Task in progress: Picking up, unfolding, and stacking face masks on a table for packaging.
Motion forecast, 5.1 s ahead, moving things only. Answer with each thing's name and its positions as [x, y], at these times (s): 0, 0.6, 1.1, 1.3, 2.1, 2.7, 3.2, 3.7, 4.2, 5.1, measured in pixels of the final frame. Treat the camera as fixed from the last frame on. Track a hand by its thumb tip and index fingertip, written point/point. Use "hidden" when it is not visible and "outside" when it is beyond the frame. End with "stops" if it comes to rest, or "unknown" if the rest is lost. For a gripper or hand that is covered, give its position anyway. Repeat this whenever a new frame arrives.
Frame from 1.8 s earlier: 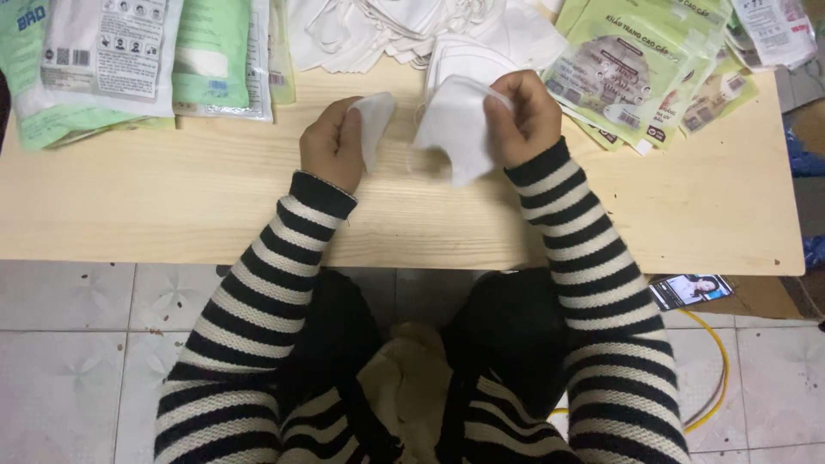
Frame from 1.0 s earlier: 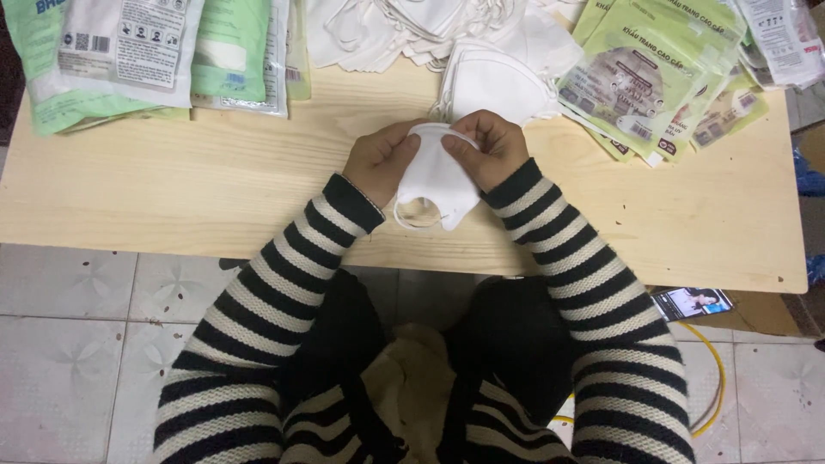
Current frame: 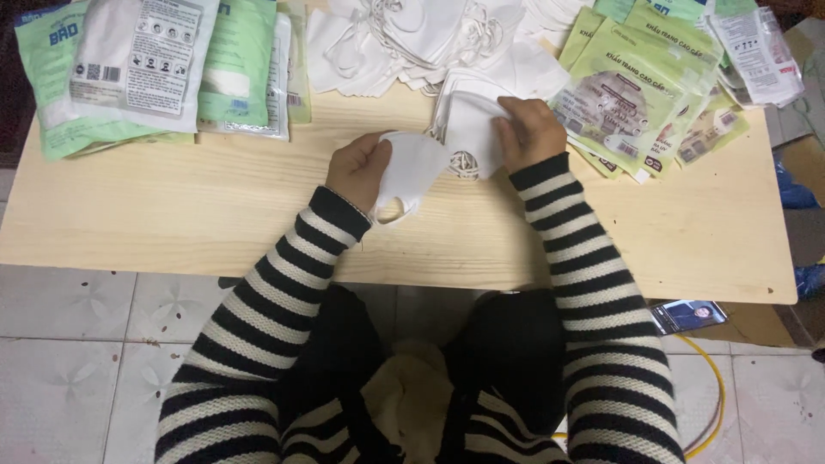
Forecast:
stack of white face masks: [409, 170] [398, 161] [430, 180] [430, 179] [425, 181] [426, 181] [430, 179] [432, 183] [413, 174] [417, 176]
small bunch of white face masks: [474, 126] [465, 171] [419, 186] [421, 184] [428, 184] [423, 179] [424, 182] [425, 183] hidden hidden
white face mask: hidden hidden hidden hidden hidden hidden hidden [481, 110] [481, 110] [436, 170]
left hand: [386, 142]/[398, 137] [374, 133]/[385, 122] [393, 145]/[404, 138] [396, 144]/[408, 140] [390, 141]/[403, 140] [402, 148]/[412, 146] [396, 140]/[407, 136] [411, 161]/[416, 146] [378, 154]/[399, 130] [412, 146]/[413, 141]
right hand: [499, 119]/[500, 102] [499, 131]/[514, 119] [457, 152]/[461, 137] [458, 152]/[462, 138] [471, 147]/[479, 136] [462, 142]/[470, 131] [458, 154]/[464, 144] [451, 154]/[458, 147] [489, 135]/[518, 96] [448, 160]/[458, 151]

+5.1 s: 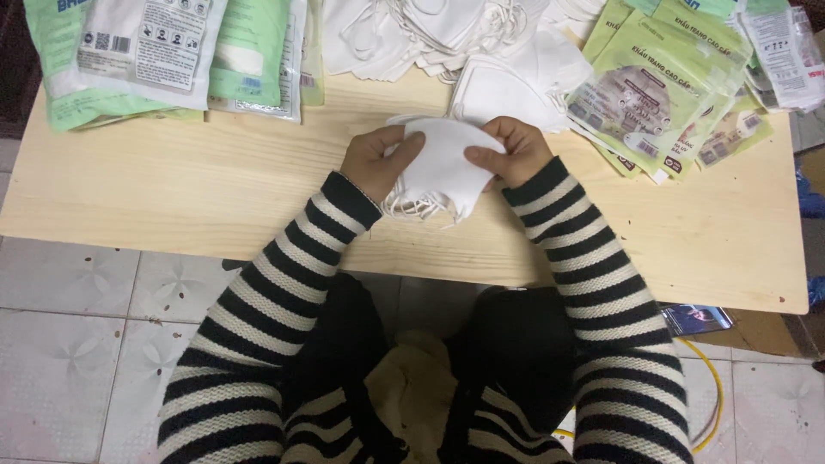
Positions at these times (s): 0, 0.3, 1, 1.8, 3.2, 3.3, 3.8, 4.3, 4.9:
white face mask: [451, 162] [432, 154] [427, 152] hidden hidden hidden hidden hidden hidden
white face mask: [500, 93] [500, 93] [496, 106] [449, 162] [436, 158] [436, 158] [432, 153] hidden hidden
white face mask: hidden hidden hidden [501, 89] [496, 101] [497, 101] [525, 92] [458, 160] [440, 160]
left hand: [428, 137]/[429, 131] [408, 134]/[409, 141] [408, 128]/[412, 129] [409, 134]/[416, 140] [411, 132]/[411, 155] [411, 132]/[412, 154] [407, 129]/[410, 151] [411, 136]/[417, 143] [418, 135]/[425, 139]
right hand: [464, 152]/[475, 143] [491, 123]/[512, 105] [531, 110]/[536, 108] [480, 136]/[487, 131] [524, 113]/[541, 112] [527, 110]/[544, 113] [567, 87]/[582, 95] [485, 139]/[498, 132] [501, 117]/[518, 102]

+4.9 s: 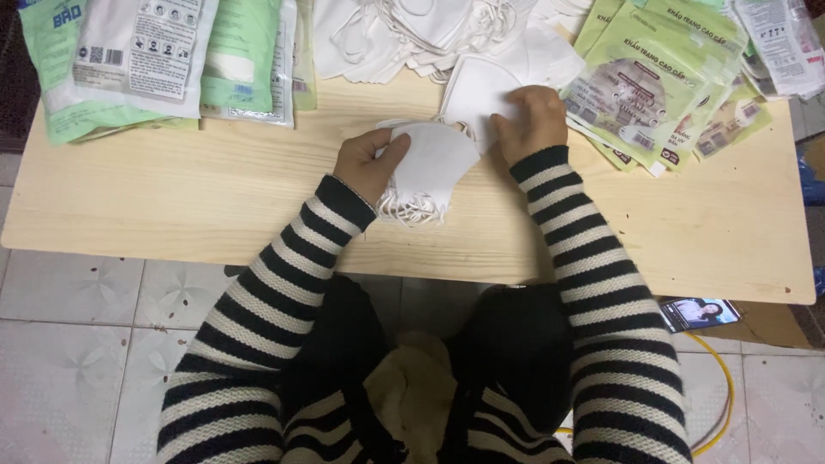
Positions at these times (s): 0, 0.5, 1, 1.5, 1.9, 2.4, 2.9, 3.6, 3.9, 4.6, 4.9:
stack of white face masks: [428, 165] [428, 165] [422, 165] [421, 166] [421, 163] [422, 163] [422, 164] [404, 166] [425, 169] [419, 179] [420, 182]
white face mask: [480, 93] [483, 97] [506, 87] [436, 161] [422, 156] [422, 158] [423, 159] hidden hidden hidden hidden
white face mask: hidden hidden hidden [481, 88] [481, 88] [478, 98] [475, 102] [463, 148] [442, 163] [421, 171] [420, 173]
left hand: [408, 137]/[416, 140] [396, 136]/[404, 139] [395, 149]/[414, 137] [410, 134]/[408, 130] [402, 132]/[405, 134] [405, 134]/[406, 136] [401, 135]/[402, 138] [393, 128]/[400, 133] [388, 127]/[400, 146] [404, 131]/[417, 146] [406, 136]/[416, 146]
right hand: [493, 115]/[509, 100] [510, 115]/[522, 101] [551, 79]/[557, 85] [461, 136]/[469, 129] [497, 115]/[510, 97] [512, 116]/[521, 113] [505, 113]/[516, 110] [495, 111]/[505, 101] [470, 127]/[480, 119] [428, 158]/[436, 133] [430, 164]/[437, 141]

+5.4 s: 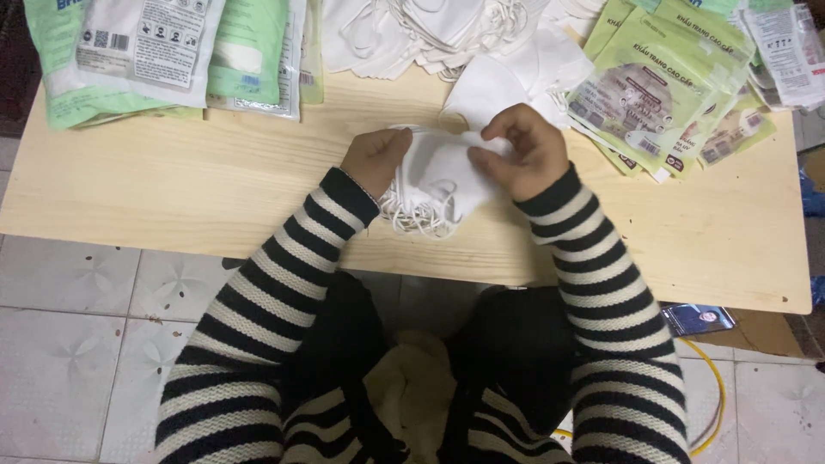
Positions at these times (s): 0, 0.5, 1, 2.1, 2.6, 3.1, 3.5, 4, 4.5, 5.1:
stack of white face masks: [432, 178] [435, 185] [436, 180] [441, 224] [419, 306] [421, 302] [427, 302] [426, 305] [417, 307] [446, 236]
white face mask: [454, 170] [442, 187] [439, 177] hidden hidden hidden hidden hidden hidden hidden
white face mask: [487, 88] [487, 88] [489, 100] [436, 220] hidden hidden hidden hidden hidden hidden
small bunch of white face masks: hidden [366, 35] [366, 35] [366, 35] [366, 35] [357, 0] [532, 66] [520, 92] stops
white face mask: hidden hidden hidden hidden hidden [350, 41] [350, 41] [350, 41] [351, 33] [503, 90]
left hand: [406, 136]/[412, 151] [432, 151]/[426, 153] [405, 147]/[420, 126] [438, 186]/[433, 188] [451, 281]/[430, 267] [449, 278]/[440, 274] [449, 276]/[446, 274] [451, 284]/[445, 279] [449, 283]/[432, 273] [441, 204]/[437, 209]
right hand: [469, 154]/[485, 136] [443, 160]/[454, 137] [509, 123]/[536, 95] [480, 125]/[483, 120] [379, 76]/[354, 41] [384, 20]/outside [556, 40]/outside [425, 69]/[424, 68] [374, 80]/[365, 71] [548, 89]/[540, 89]

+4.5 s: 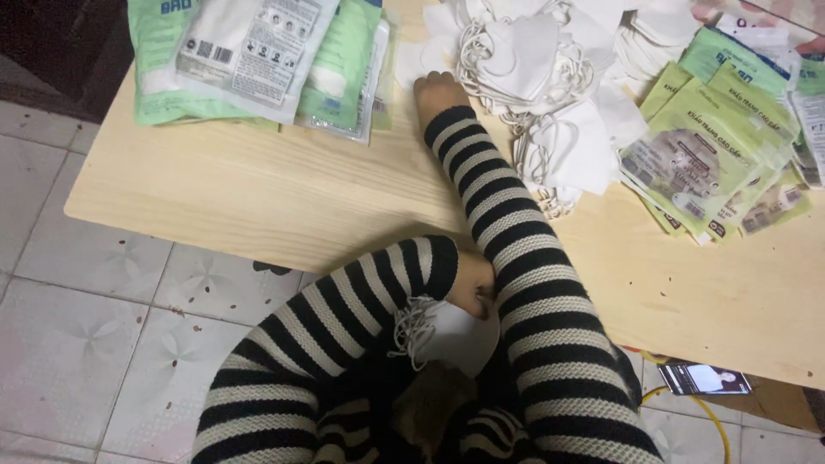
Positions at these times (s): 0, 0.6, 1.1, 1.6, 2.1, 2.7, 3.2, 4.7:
stack of white face masks: [456, 333] [498, 268] [495, 253] [471, 327] [499, 276] [491, 216] stops
white face mask: [423, 61] [585, 140] [511, 175] [477, 177] [515, 132] [524, 205] [514, 205] hidden
white face mask: hidden hidden hidden hidden hidden hidden [587, 133] [508, 209]
left hand: [492, 314]/[475, 301] [500, 237]/[491, 241] [495, 221]/[489, 220] [496, 306]/[504, 302] [500, 244]/[494, 239] [483, 162]/[488, 180] [487, 179]/[490, 171] [494, 183]/[490, 181]
right hand: [436, 106]/[429, 97] [625, 145]/[617, 144] [554, 163]/[560, 129] [472, 175]/[471, 123] [518, 124]/[526, 110] [528, 189]/[539, 180] [568, 151]/[580, 145] [513, 186]/[519, 180]

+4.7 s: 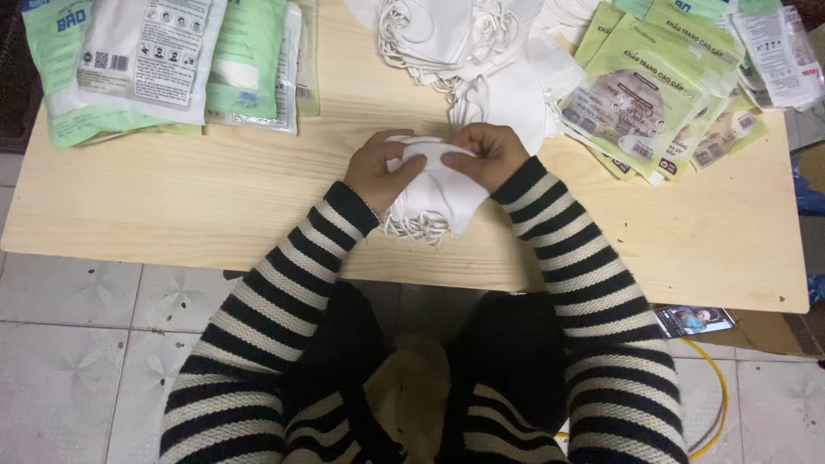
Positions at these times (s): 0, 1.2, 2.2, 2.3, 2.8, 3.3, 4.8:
stack of white face masks: [433, 188] [412, 163] [420, 162] [424, 165] [423, 163] [420, 171] [425, 163]
white face mask: [446, 180] [412, 155] hidden hidden hidden hidden hidden
white face mask: [513, 98] [477, 160] [423, 158] [426, 161] [425, 159] hidden hidden
white face mask: hidden hidden [495, 115] [496, 116] [496, 110] [446, 161] [430, 158]
white face mask: hidden hidden hidden hidden hidden [499, 97] [494, 118]
left hand: [423, 156]/[421, 155] [401, 128]/[410, 126] [393, 130]/[408, 129] [396, 133]/[409, 131] [392, 132]/[403, 149] [393, 131]/[407, 129] [388, 126]/[398, 120]
right hand: [446, 156]/[452, 149] [485, 128]/[495, 111] [499, 123]/[541, 76] [497, 126]/[536, 83] [529, 96]/[532, 96] [465, 134]/[473, 126] [521, 119]/[530, 103]

